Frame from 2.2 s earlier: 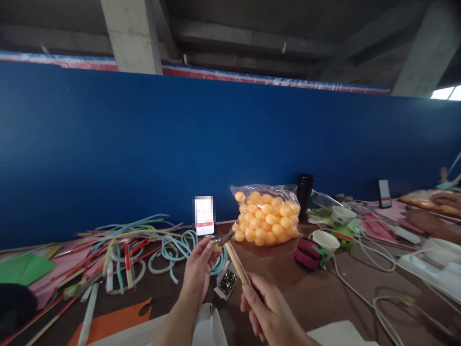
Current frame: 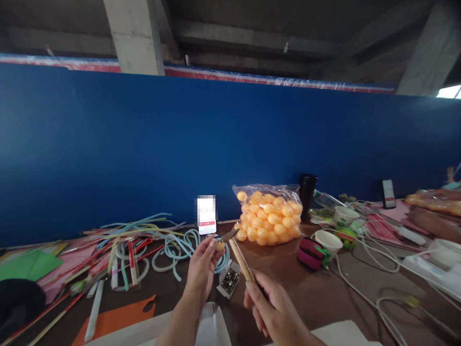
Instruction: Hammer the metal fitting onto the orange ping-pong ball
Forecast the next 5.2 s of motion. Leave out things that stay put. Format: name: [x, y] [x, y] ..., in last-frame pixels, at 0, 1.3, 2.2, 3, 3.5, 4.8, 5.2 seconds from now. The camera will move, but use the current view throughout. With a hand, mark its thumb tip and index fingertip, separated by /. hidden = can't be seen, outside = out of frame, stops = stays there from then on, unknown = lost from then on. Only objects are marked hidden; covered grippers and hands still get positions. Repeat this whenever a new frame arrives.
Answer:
right hand: [245, 280]/[239, 285] [245, 280]/[241, 289] [246, 279]/[241, 287] [253, 278]/[244, 282] [249, 290]/[237, 280] [245, 284]/[241, 293] [244, 287]/[242, 297]

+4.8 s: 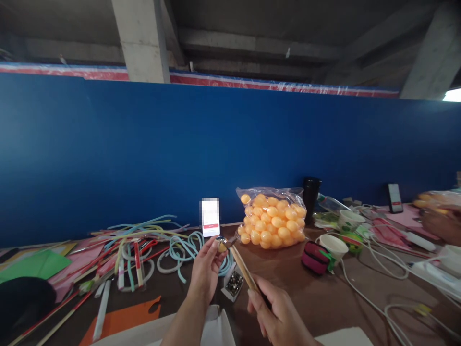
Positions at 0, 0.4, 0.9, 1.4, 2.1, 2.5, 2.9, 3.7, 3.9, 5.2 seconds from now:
small wooden-handled hammer: [244, 270] [244, 269] [246, 267] [246, 266] [250, 264] [244, 267] [248, 265] [244, 267] [244, 268] [253, 262]
right hand: [250, 287]/[246, 296] [249, 289]/[247, 300] [250, 284]/[246, 292] [251, 283]/[248, 293] [254, 281]/[249, 292] [250, 285]/[245, 293] [252, 282]/[249, 296] [249, 286]/[247, 300] [250, 285]/[247, 299] [256, 276]/[249, 281]

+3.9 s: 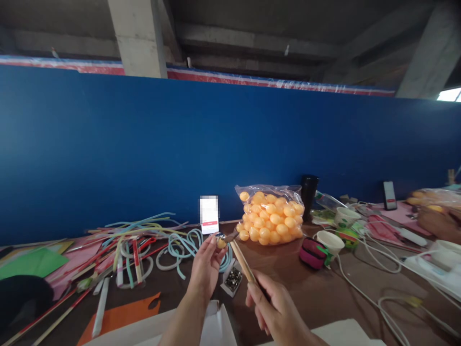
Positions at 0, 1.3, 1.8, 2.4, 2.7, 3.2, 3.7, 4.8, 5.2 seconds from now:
small wooden-handled hammer: [243, 263] [252, 258] [256, 274] [254, 274] [253, 273] [254, 272] [252, 258] [241, 274] [239, 276]
orange ping-pong ball with metal studs: [220, 241] [220, 241] [219, 242] [221, 243] [221, 244] [217, 246] [225, 256] [219, 255] [218, 255]
left hand: [217, 239]/[217, 235] [216, 238]/[216, 236] [215, 238]/[214, 236] [218, 240]/[217, 238] [217, 241]/[216, 237] [214, 243]/[212, 238] [218, 253]/[217, 246] [212, 254]/[212, 247] [211, 253]/[211, 246]
right hand: [249, 280]/[246, 294] [255, 272]/[248, 276] [258, 278]/[251, 268] [259, 296]/[253, 277] [259, 292]/[253, 277] [261, 290]/[251, 277] [253, 275]/[244, 275] [246, 298]/[234, 286] [245, 298]/[235, 287]

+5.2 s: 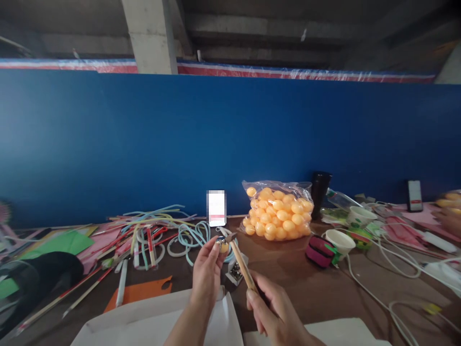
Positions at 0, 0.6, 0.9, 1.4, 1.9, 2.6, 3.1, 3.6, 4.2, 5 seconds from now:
right hand: [248, 287]/[239, 277] [251, 285]/[244, 283] [249, 286]/[240, 276] [248, 288]/[239, 279] [248, 289]/[239, 281] [249, 288]/[239, 279] [251, 286]/[242, 286] [249, 287]/[240, 278] stops

